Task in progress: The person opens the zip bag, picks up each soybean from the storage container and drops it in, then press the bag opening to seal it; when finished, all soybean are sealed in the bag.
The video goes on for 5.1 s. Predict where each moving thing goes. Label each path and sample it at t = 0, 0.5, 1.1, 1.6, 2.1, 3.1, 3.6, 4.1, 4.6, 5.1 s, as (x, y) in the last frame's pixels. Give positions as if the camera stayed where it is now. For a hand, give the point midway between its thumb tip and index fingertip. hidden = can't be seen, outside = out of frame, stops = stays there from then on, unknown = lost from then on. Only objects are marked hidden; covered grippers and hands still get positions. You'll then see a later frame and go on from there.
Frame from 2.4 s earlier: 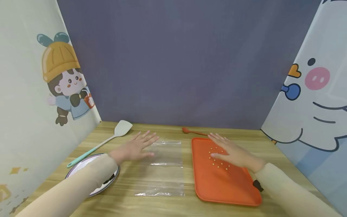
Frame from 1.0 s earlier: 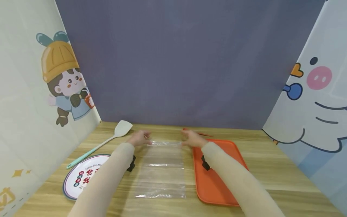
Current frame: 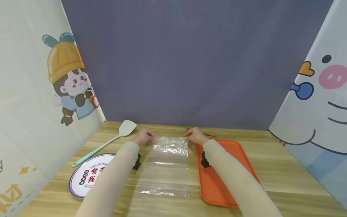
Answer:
left hand: (156, 140) (156, 135) (154, 142) (154, 145) (157, 145) (174, 147) (176, 146) (175, 147) (175, 148) (174, 152)
right hand: (186, 139) (188, 134) (191, 142) (186, 147) (178, 147) (176, 146) (177, 146) (176, 146) (175, 148) (175, 143)

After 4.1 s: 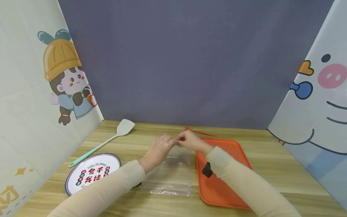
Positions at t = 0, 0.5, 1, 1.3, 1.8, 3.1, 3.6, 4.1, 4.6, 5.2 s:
left hand: (176, 145) (176, 146) (175, 150) (176, 155) (177, 160) (176, 154) (179, 150) (166, 149) stops
right hand: (177, 144) (176, 146) (176, 141) (177, 139) (180, 134) (188, 145) (190, 142) (190, 146) (193, 149) (206, 142)

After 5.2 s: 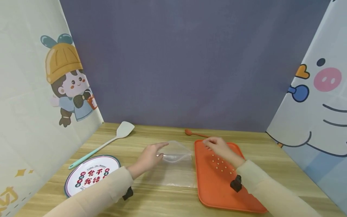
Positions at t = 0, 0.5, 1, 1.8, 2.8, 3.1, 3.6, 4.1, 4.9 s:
small yellow soybean: hidden (220, 150) (220, 151) (224, 149) (195, 141) (183, 143) hidden hidden hidden
right hand: (205, 143) (226, 148) (221, 153) (225, 150) (196, 141) (184, 144) (179, 145) (188, 143) (211, 142)

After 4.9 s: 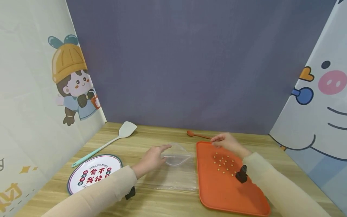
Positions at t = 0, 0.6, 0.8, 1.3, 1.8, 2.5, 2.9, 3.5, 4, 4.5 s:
small yellow soybean: (217, 153) (217, 153) (217, 152) (218, 152) (217, 146) (202, 144) (187, 148) hidden hidden hidden
right hand: (212, 144) (220, 153) (219, 154) (219, 153) (218, 147) (203, 144) (188, 148) (182, 149) (190, 146) (207, 144)

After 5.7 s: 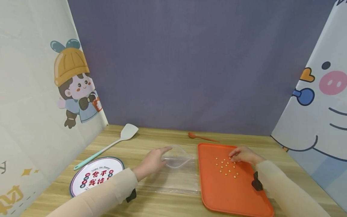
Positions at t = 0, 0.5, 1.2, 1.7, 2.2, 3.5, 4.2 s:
small yellow soybean: (230, 157) (233, 157) (224, 149) (202, 147) (185, 148) hidden hidden
right hand: (232, 160) (235, 158) (224, 150) (203, 148) (186, 149) (214, 147) (226, 158)

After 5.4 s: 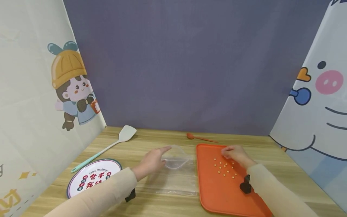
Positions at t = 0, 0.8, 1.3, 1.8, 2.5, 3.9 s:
small yellow soybean: (223, 154) (190, 148) hidden hidden hidden hidden
small yellow soybean: (215, 159) (215, 159) (215, 159) (215, 159) (215, 159) (212, 151)
right hand: (224, 153) (190, 148) (182, 147) (199, 147) (217, 158) (214, 152)

